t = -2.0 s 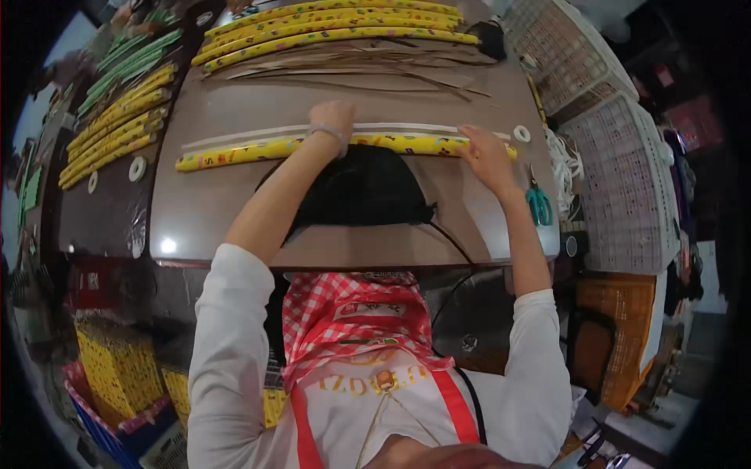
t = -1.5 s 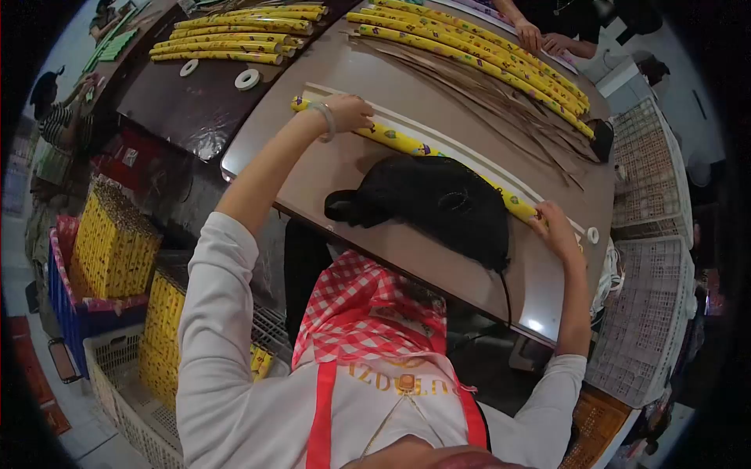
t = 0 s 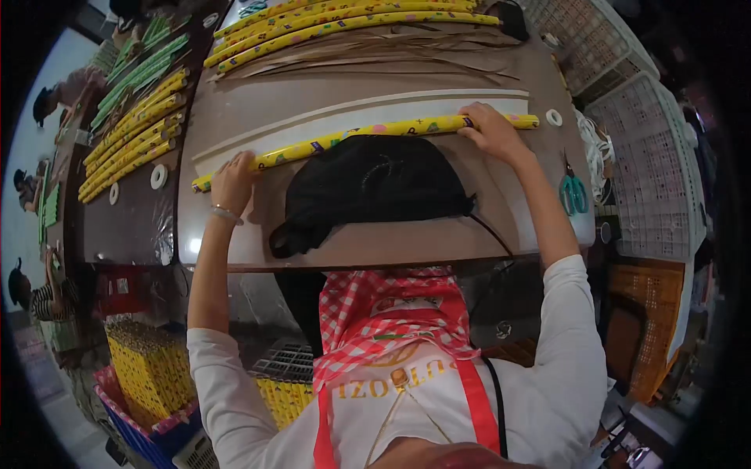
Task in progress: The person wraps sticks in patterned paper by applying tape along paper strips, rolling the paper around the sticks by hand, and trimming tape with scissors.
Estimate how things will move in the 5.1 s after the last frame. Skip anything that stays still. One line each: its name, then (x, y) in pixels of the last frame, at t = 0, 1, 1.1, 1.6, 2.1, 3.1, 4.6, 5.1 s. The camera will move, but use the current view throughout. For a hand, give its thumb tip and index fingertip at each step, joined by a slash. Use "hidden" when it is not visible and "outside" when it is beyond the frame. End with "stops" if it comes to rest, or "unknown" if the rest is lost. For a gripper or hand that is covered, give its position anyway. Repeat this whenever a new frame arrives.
stick wrapped in yellow patterned paper: (358, 134) (401, 133) (401, 133) (402, 131) (369, 135) (346, 138) (342, 138) (353, 134)
left hand: (254, 173)/(250, 156) (253, 176)/(256, 145) (254, 174)/(255, 146) (247, 168)/(251, 156) (245, 170)/(250, 158) (254, 174)/(246, 160) (266, 173)/(249, 152) (266, 159)/(247, 143)
right hand: (463, 132)/(465, 115) (466, 143)/(471, 121) (472, 141)/(479, 119) (477, 135)/(483, 119) (480, 134)/(485, 116) (478, 133)/(481, 118) (476, 136)/(480, 122) (476, 129)/(477, 118)

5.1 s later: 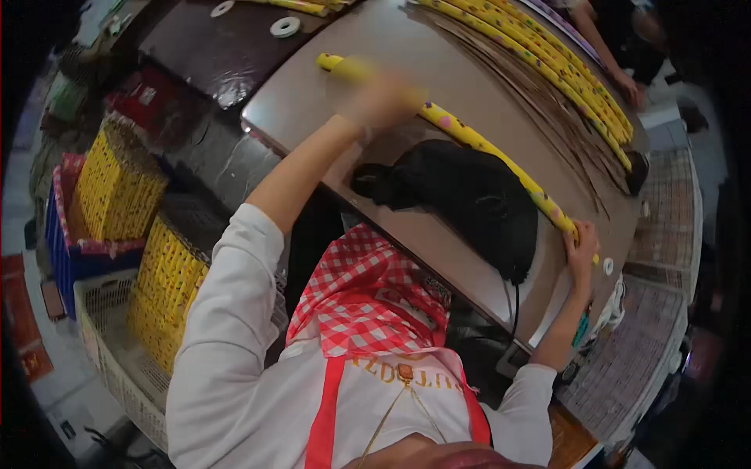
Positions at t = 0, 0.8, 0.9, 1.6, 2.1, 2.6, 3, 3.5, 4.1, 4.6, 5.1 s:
stick wrapped in yellow patterned paper: (493, 152) (509, 141) (513, 142) (514, 141) (502, 136) (538, 161) (532, 158) (529, 157) (526, 152) (520, 148) (515, 145)
left hand: (413, 102)/(407, 75) (440, 85)/(441, 48) unknown
right hand: (567, 229)/(572, 222) (563, 214)/(571, 198) (547, 211)/(557, 192) (588, 250)/(600, 243) (604, 245)/(607, 240) (602, 246)/(608, 241) (601, 246)/(607, 240) (600, 246)/(603, 240) (602, 249)/(603, 244) stops

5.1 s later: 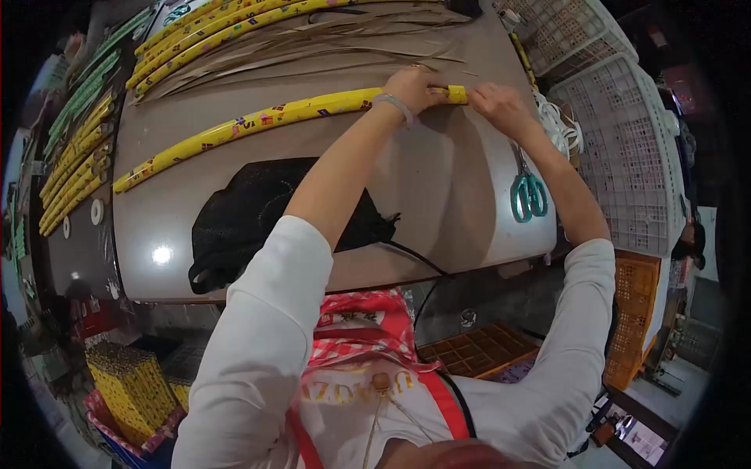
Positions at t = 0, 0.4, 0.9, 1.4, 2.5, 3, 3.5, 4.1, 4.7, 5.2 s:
right hand: (476, 101)/(476, 96) (472, 97)/(471, 91) (475, 95)/(472, 88) (472, 96)/(470, 89) (476, 94)/(470, 86) (469, 103)/(461, 89) (471, 99)/(467, 91) (472, 102)/(468, 90) (473, 104)/(466, 94) (473, 93)/(481, 88)

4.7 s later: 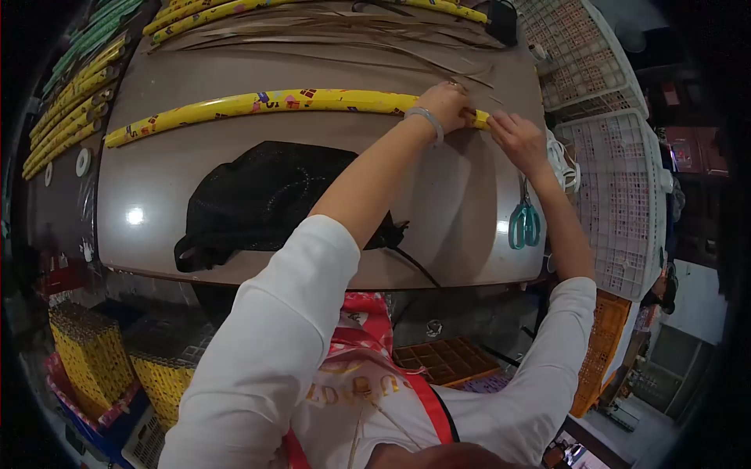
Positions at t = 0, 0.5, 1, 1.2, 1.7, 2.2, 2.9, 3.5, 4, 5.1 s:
right hand: (496, 131)/(492, 120) (497, 121)/(504, 117) (493, 114)/(501, 112) (492, 114)/(498, 110) (492, 112)/(498, 110) (490, 118)/(495, 109) (486, 122)/(496, 107) (485, 120)/(498, 110) (488, 128)/(498, 110) (492, 113)/(501, 108)

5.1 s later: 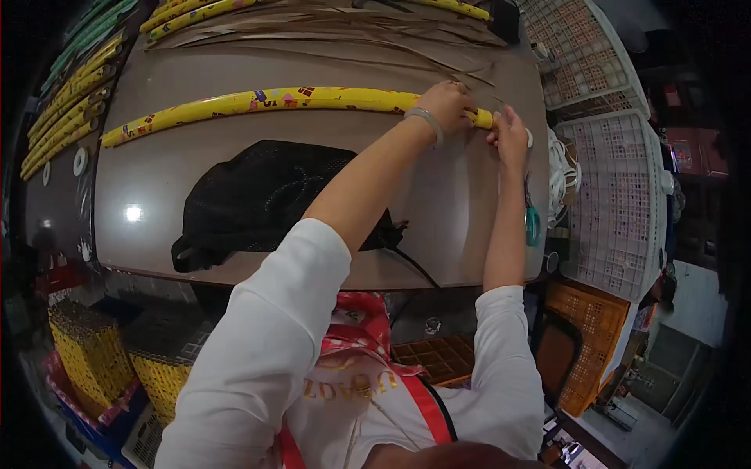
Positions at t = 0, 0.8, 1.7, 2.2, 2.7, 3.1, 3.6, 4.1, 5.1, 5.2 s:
stick wrapped in yellow patterned paper: (298, 98) (300, 97) (310, 97) (304, 98) (302, 97) (290, 97) (271, 99) (269, 100) (258, 98) (259, 101)
left hand: (468, 122)/(472, 110) (470, 121)/(474, 107) (468, 118)/(469, 93) (466, 121)/(469, 101) (266, 92)/(267, 57) (179, 124)/(162, 98) stops
right hand: (494, 112)/(503, 106) (481, 120)/(503, 101) (482, 129)/(480, 110) (483, 129)/(482, 109) (479, 126)/(478, 108) (444, 121)/(442, 93) (364, 116)/(345, 86) (343, 116)/(317, 90) (202, 123)/(176, 111) (201, 122)/(176, 110)

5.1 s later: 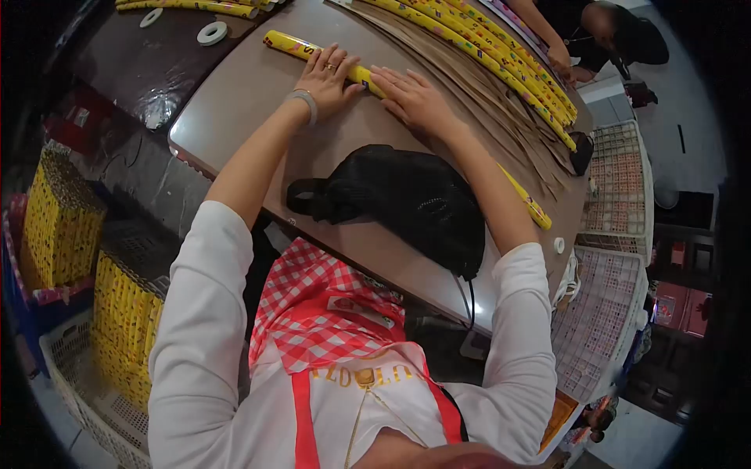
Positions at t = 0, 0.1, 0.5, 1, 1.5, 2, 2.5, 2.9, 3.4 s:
stick wrapped in yellow patterned paper: (440, 122) (439, 124) (436, 122) (444, 129) (448, 133) (447, 132) (450, 135) (432, 127) (399, 45)
left hand: (359, 86)/(356, 56) (360, 86)/(356, 57) (360, 86)/(357, 59) (359, 87)/(359, 60) (358, 87)/(359, 60) (378, 98)/(387, 65) (325, 62)/(320, 33) (254, 84)/(243, 61) (256, 83)/(243, 63)
right hand: (385, 103)/(374, 77) (385, 101)/(374, 76) (434, 132)/(422, 109) (528, 218)/(525, 197) (536, 225)/(553, 214) (538, 226)/(547, 216) (538, 226)/(546, 216) (536, 228)/(547, 218) (506, 175)/(514, 168)

